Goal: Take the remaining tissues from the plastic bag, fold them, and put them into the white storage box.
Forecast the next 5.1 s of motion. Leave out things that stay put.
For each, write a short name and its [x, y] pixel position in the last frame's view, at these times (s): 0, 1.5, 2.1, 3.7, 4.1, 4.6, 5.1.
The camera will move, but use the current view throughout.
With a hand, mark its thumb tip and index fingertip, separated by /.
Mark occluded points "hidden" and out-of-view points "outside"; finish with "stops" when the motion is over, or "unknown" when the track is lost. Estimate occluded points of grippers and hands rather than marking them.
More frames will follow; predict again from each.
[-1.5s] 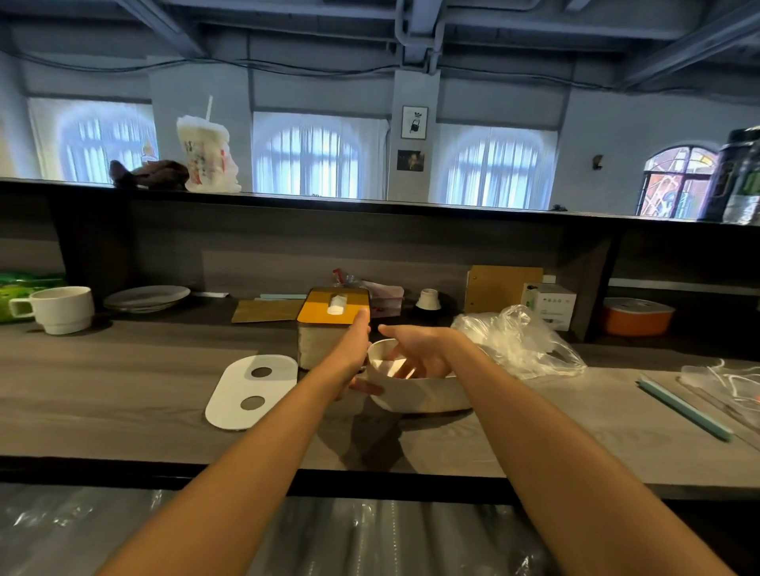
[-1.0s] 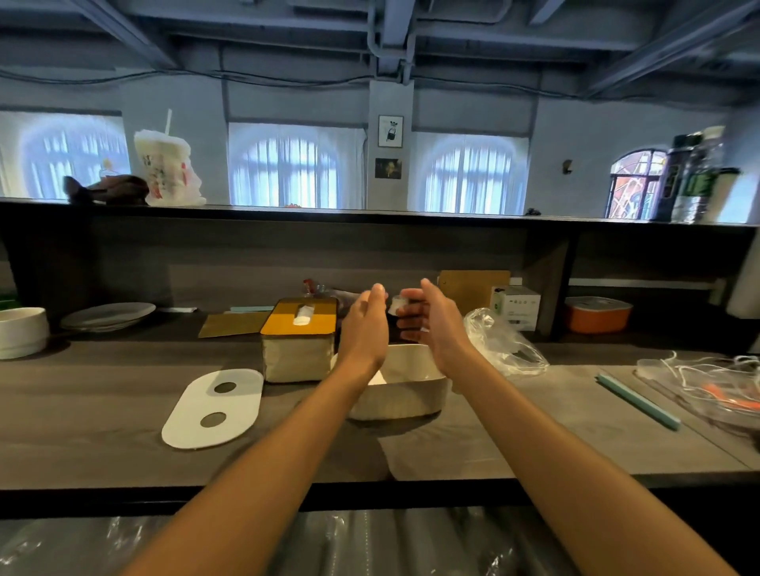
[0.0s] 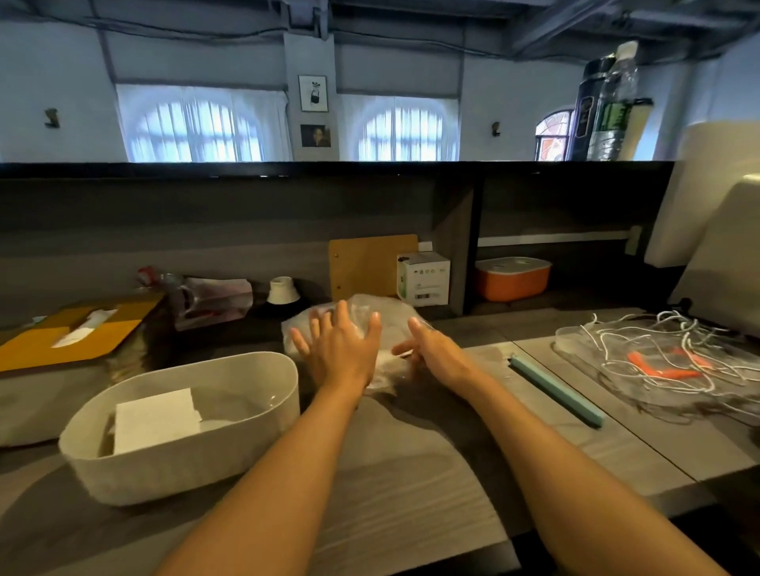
clear plastic bag: [378, 333] [397, 360] [389, 360] [354, 351] [322, 348] stops
bunch of white tissues: hidden [400, 355] [412, 341] [482, 329] [452, 346] [444, 373] [428, 343]
left hand: [373, 310]/[341, 300] [365, 317]/[380, 333] [355, 313]/[372, 335] [373, 297]/[378, 304] unknown
right hand: [408, 315]/[390, 347] [417, 317]/[409, 321] [405, 319]/[412, 313] [534, 341]/[551, 339] [462, 289]/[451, 292] [438, 310]/[428, 314] [454, 257]/[442, 277]

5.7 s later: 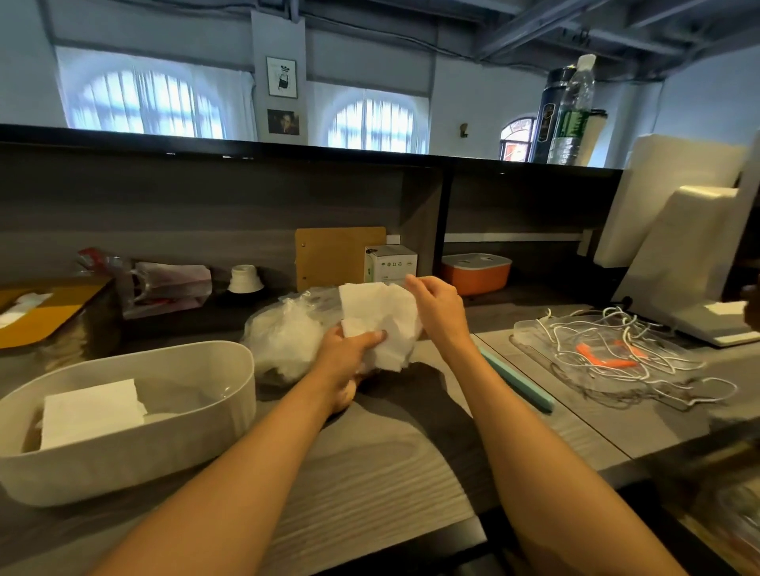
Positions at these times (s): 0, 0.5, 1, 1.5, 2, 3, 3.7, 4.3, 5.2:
bunch of white tissues: [380, 323] [371, 310] [365, 316] [380, 314] [372, 330] [386, 316] [379, 301] [377, 305] [444, 281]
left hand: [384, 330]/[374, 315] [359, 314]/[360, 306] [336, 299]/[370, 304] [346, 303]/[375, 314] [340, 294]/[385, 305] [337, 314]/[363, 312] [351, 309]/[345, 291] [353, 309]/[345, 291] [347, 322]/[342, 315]
right hand: [408, 275]/[404, 287] [395, 304]/[395, 303] [379, 296]/[372, 295] [405, 280]/[408, 268] [367, 315]/[369, 296] [407, 277]/[408, 270] [422, 277]/[405, 271] [414, 291]/[399, 290] [460, 262]/[460, 258]

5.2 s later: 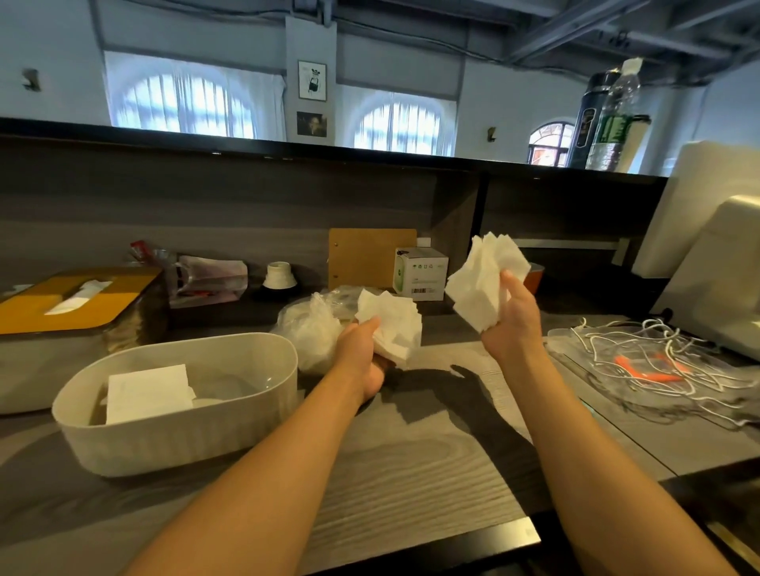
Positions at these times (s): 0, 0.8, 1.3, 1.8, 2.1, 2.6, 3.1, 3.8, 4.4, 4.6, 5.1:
bunch of white tissues: [481, 285] [413, 328] [409, 334] [410, 332] [418, 325] [425, 305] [410, 324] [406, 325] [407, 347] [405, 351] [420, 314]
left hand: [382, 321]/[376, 314] [376, 312]/[388, 306] [371, 300]/[402, 310] [379, 299]/[407, 306] [392, 330]/[399, 310] [380, 313]/[380, 306] [377, 298]/[400, 298] [344, 266]/[357, 273] [396, 306]/[400, 310] [393, 307]/[403, 321] [398, 293]/[419, 304]
right hand: [499, 266]/[498, 262] [421, 303]/[420, 288] [406, 312]/[402, 302] [404, 316]/[411, 305] [431, 301]/[435, 297] [455, 272]/[455, 270] [406, 303]/[415, 313] [418, 308]/[423, 315] [433, 292]/[398, 315] [405, 324]/[402, 332] [423, 307]/[424, 292]

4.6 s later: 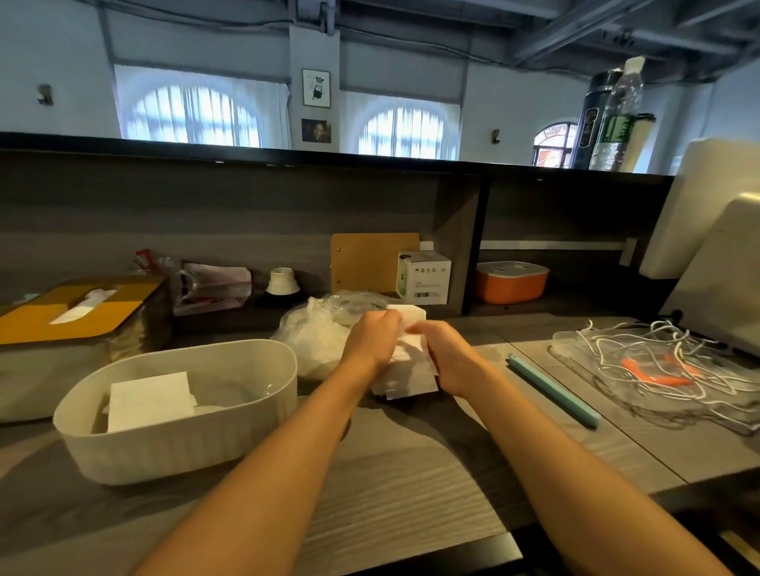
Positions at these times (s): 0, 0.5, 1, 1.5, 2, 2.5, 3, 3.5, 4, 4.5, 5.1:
bunch of white tissues: [406, 356] [421, 319] [412, 338] [408, 348] [406, 354] [406, 357] [419, 357] [407, 359] [406, 323] [356, 292] [233, 318]
left hand: [394, 312]/[404, 325] [398, 297]/[420, 309] [401, 332]/[396, 317] [387, 306]/[382, 307] [365, 315]/[370, 308] [370, 320]/[375, 306] [423, 351]/[417, 318] [384, 313]/[387, 313] [378, 266]/[382, 305] [356, 275]/[343, 293] [193, 298]/[207, 303]
right hand: [406, 329]/[404, 337] [424, 311]/[425, 296] [426, 317]/[423, 308] [412, 305]/[422, 311] [433, 314]/[429, 311] [425, 316]/[427, 311] [448, 310]/[439, 314] [422, 317]/[412, 339] [401, 300]/[403, 267] [361, 271]/[378, 260] [225, 299]/[238, 301]

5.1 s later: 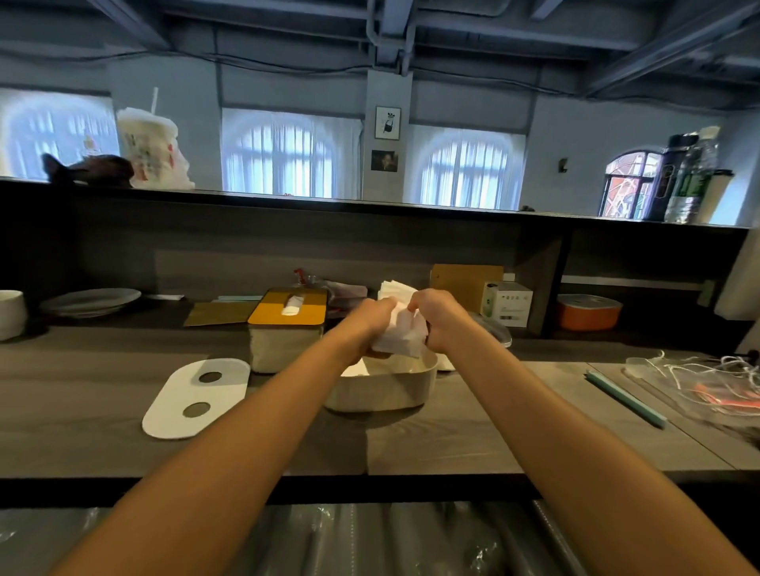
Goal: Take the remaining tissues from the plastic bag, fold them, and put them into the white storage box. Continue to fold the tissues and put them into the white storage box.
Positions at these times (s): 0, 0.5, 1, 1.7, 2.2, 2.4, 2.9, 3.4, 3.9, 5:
clear plastic bag: [489, 335] [489, 335] [489, 335] [489, 335] [459, 329] [477, 341] [472, 338] [484, 347] [490, 339] [488, 332]
bunch of white tissues: [400, 321] [399, 355] [386, 364] [392, 363] stops
bunch of white tissues: hidden hidden hidden hidden hidden hidden hidden [479, 341] [481, 359] [537, 311]
left hand: [393, 306]/[390, 310] [393, 362]/[381, 364] [357, 316]/[349, 351] [443, 273]/[456, 294] [489, 324]/[461, 317] [471, 324]/[458, 325] [464, 338]/[455, 334] [459, 335]/[464, 349] [457, 333]/[463, 338] [517, 316]/[517, 325]
right hand: [406, 308]/[408, 310] [402, 340]/[407, 326] [375, 333]/[376, 347] [490, 281]/[470, 292] [501, 326]/[482, 344] [506, 329]/[495, 352] [501, 331]/[488, 352] [487, 329]/[472, 343] [472, 360]/[480, 353] [548, 306]/[529, 306]

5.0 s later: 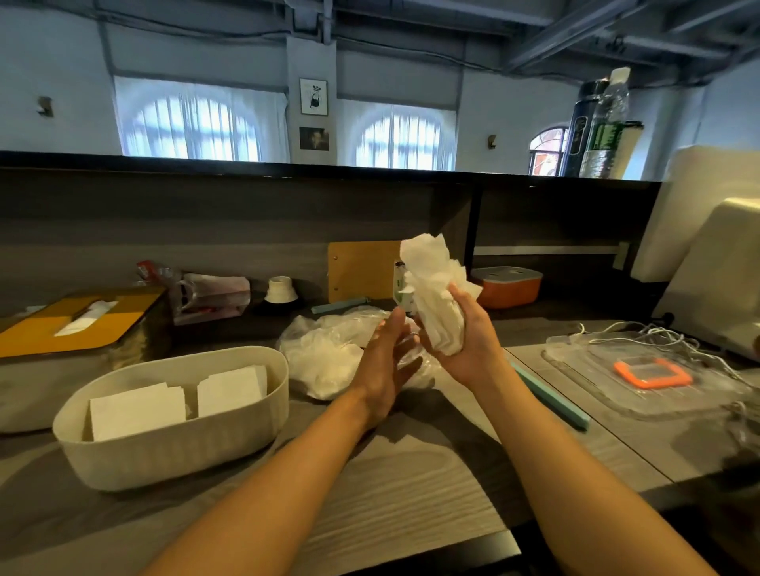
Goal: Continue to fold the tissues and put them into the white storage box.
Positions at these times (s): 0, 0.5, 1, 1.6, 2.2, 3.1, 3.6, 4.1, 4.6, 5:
bunch of white tissues: [436, 293] [367, 341] [377, 338] [396, 361] [390, 354] [388, 343] [409, 359] [391, 346] [401, 352] [397, 349]
left hand: [401, 305]/[412, 313] [377, 303]/[377, 319] [383, 314]/[375, 320] [402, 321]/[409, 355] [385, 338]/[380, 334] [390, 335]/[382, 316] [412, 368]/[409, 327] [365, 317]/[391, 326] [407, 352]/[396, 330] [376, 325]/[396, 330]
right hand: [447, 286]/[428, 287] [391, 301]/[379, 319] [427, 279]/[408, 282] [396, 324]/[396, 332] [468, 280]/[466, 277] [401, 300]/[407, 297] [409, 302]/[408, 312] [403, 306]/[398, 325] [404, 311]/[405, 315] [421, 289]/[418, 287]

